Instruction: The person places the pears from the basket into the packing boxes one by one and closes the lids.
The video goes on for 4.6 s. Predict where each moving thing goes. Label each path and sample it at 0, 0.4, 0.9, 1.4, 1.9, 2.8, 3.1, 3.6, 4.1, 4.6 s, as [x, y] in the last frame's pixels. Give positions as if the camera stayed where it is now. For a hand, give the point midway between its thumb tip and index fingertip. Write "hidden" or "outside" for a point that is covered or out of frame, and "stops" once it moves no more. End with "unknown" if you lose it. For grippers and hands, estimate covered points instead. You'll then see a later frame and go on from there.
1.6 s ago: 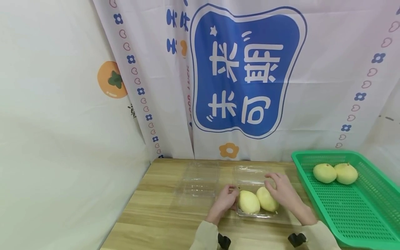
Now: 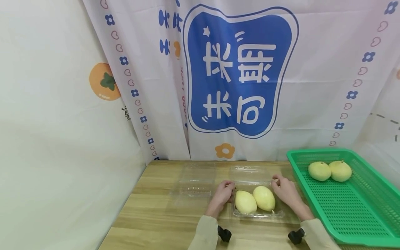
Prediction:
left hand: [229, 183] [229, 183] [228, 182] [228, 181] [227, 181] [228, 182] [228, 182] [227, 181] [223, 176] [223, 174]

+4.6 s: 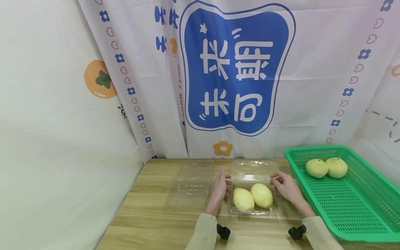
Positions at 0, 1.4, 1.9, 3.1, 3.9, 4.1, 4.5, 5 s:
left hand: [221, 173] [224, 181] [226, 183] [225, 192] [225, 195] stops
right hand: [266, 179] [268, 179] [267, 181] [267, 183] [268, 189] [268, 190] [266, 195] [266, 196]

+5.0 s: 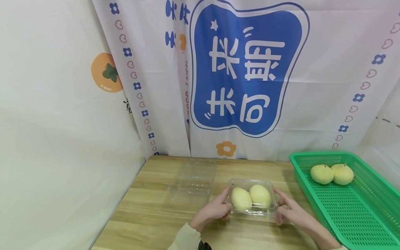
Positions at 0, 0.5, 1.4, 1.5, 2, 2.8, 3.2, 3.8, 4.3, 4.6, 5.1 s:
clear plastic clamshell box with two pears: [252, 197] [252, 196] [252, 196] [252, 196] [251, 194] [250, 185] [250, 182] [250, 177] [249, 172] [249, 170] [248, 168]
left hand: [225, 195] [225, 194] [225, 194] [225, 195] [224, 193] [225, 185] [225, 181] [225, 176] [225, 172] stops
right hand: [269, 199] [269, 197] [269, 197] [269, 197] [268, 197] [266, 190] [265, 186] [265, 180] [263, 174] [264, 172] [262, 169]

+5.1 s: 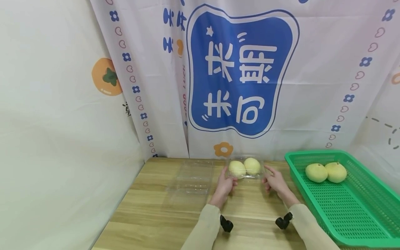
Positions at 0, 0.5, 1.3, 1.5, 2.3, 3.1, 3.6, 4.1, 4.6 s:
left hand: [224, 172] [226, 174] [220, 171] [212, 167] [185, 165] [170, 168] [171, 173] [174, 177] [178, 182]
right hand: [259, 169] [263, 172] [244, 184] [238, 182] [220, 183] [207, 179] [205, 182] [205, 184] [208, 185]

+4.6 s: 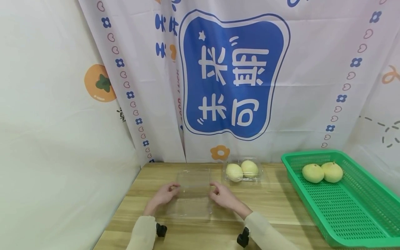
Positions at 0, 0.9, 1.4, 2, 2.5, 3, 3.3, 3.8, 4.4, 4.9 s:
empty clear plastic clamshell box: [193, 194] [201, 200] [205, 206] [212, 214] [217, 217] [226, 217] [233, 216] [243, 215] [248, 217] [249, 216]
left hand: [174, 187] [181, 193] [185, 199] [191, 207] [196, 209] [205, 207] [212, 207] [221, 207] [227, 207] [228, 206]
right hand: [205, 189] [212, 193] [217, 200] [225, 208] [232, 212] [239, 211] [246, 209] [254, 208] [259, 207] [259, 198]

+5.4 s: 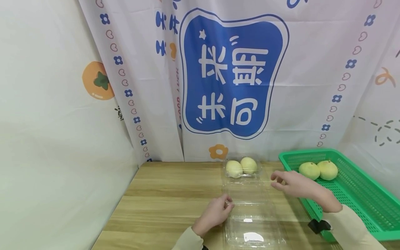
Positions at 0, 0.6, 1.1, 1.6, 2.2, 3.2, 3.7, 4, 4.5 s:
right hand: [264, 183] [271, 165] [282, 158] [290, 156] [295, 158] [297, 163] [295, 166] [295, 167] [293, 169]

